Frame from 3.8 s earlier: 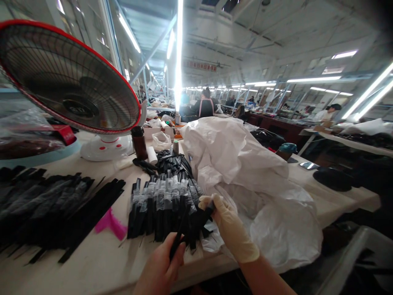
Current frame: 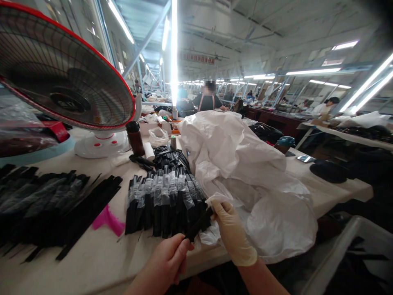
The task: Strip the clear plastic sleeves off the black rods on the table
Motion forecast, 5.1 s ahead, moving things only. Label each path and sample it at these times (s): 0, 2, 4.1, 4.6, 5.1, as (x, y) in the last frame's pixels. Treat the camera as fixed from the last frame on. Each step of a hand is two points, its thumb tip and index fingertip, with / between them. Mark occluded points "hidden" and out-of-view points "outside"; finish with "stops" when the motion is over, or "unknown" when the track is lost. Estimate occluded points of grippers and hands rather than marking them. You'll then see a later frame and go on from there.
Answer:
bunch of black rods: (193, 231) (171, 237) (151, 202) hidden hidden
bunch of black rods: (92, 211) (92, 211) (92, 211) (87, 214) (124, 217)
clear plastic sleeve: (214, 201) (177, 231) hidden hidden hidden
clear plastic sleeve: hidden hidden hidden (233, 197) (213, 194)
left hand: (190, 241)/(192, 257) (168, 247)/(168, 261) (161, 201)/(162, 197) (93, 216)/(87, 215) (134, 222)/(130, 220)
right hand: (213, 199)/(211, 205) (189, 215)/(173, 220) unknown

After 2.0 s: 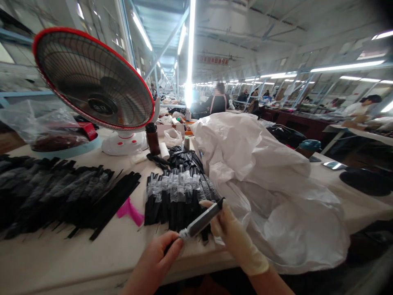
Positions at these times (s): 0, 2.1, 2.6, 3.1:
bunch of black rods: (192, 229) (171, 196) hidden hidden
bunch of black rods: (117, 201) (117, 201) (115, 202) (149, 207)
clear plastic sleeve: hidden hidden (252, 199) (231, 194)
left hand: (188, 238)/(188, 251) (181, 196)/(181, 193) (121, 204)/(116, 203) (159, 212)/(154, 210)

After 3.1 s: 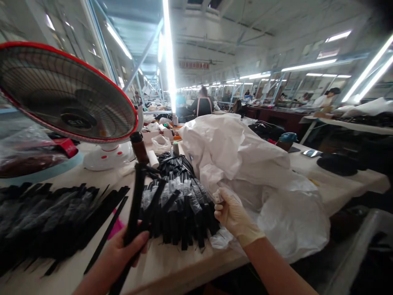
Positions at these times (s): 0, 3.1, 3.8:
bunch of black rods: (134, 225) (156, 220) (177, 250)
left hand: (144, 229)/(139, 228) (166, 230)/(161, 224) (190, 268)/(186, 265)
right hand: (218, 188)/(219, 196) (243, 198)/(247, 199) (214, 195)/(214, 200)

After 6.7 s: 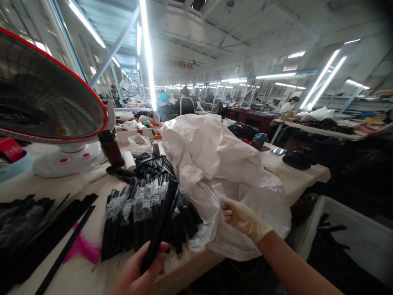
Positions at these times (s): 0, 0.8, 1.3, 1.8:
clear plastic sleeve: (220, 195) (192, 209) (189, 206) (181, 213)
right hand: (218, 197)/(221, 204) (194, 199)/(191, 209) (193, 200)/(187, 209) (181, 212)/(178, 227)

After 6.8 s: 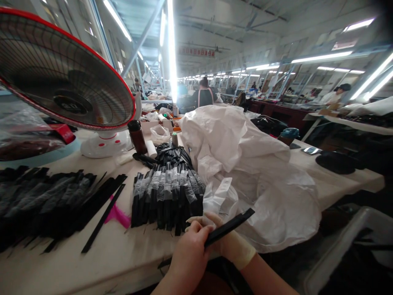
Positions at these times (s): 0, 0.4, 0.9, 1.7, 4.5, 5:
bunch of black rods: (210, 238) (187, 217) (183, 213) (172, 224) (173, 218) (147, 185)
bunch of clear plastic sleeves: hidden (215, 214) (204, 220) (210, 205) (193, 206) (194, 204)
left hand: (208, 244)/(215, 229) (197, 225)/(195, 226) (192, 220)/(191, 225) (178, 234)/(180, 235) (167, 228)/(163, 240) (157, 184)/(157, 190)

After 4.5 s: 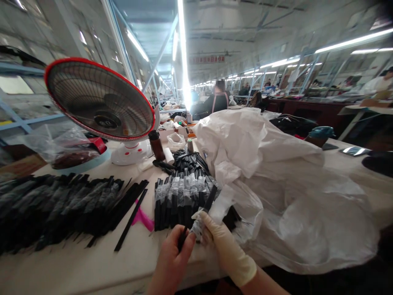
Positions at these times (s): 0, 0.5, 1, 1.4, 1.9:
bunch of black rods: (195, 223) (169, 190) (187, 211) (196, 235) (201, 232)
bunch of clear plastic sleeves: (215, 211) (216, 210) (216, 208) (220, 202) (218, 210)
left hand: (190, 232)/(186, 244) (177, 188)/(178, 194) (200, 215)/(198, 219) (201, 237)/(204, 251) (201, 242)/(204, 252)

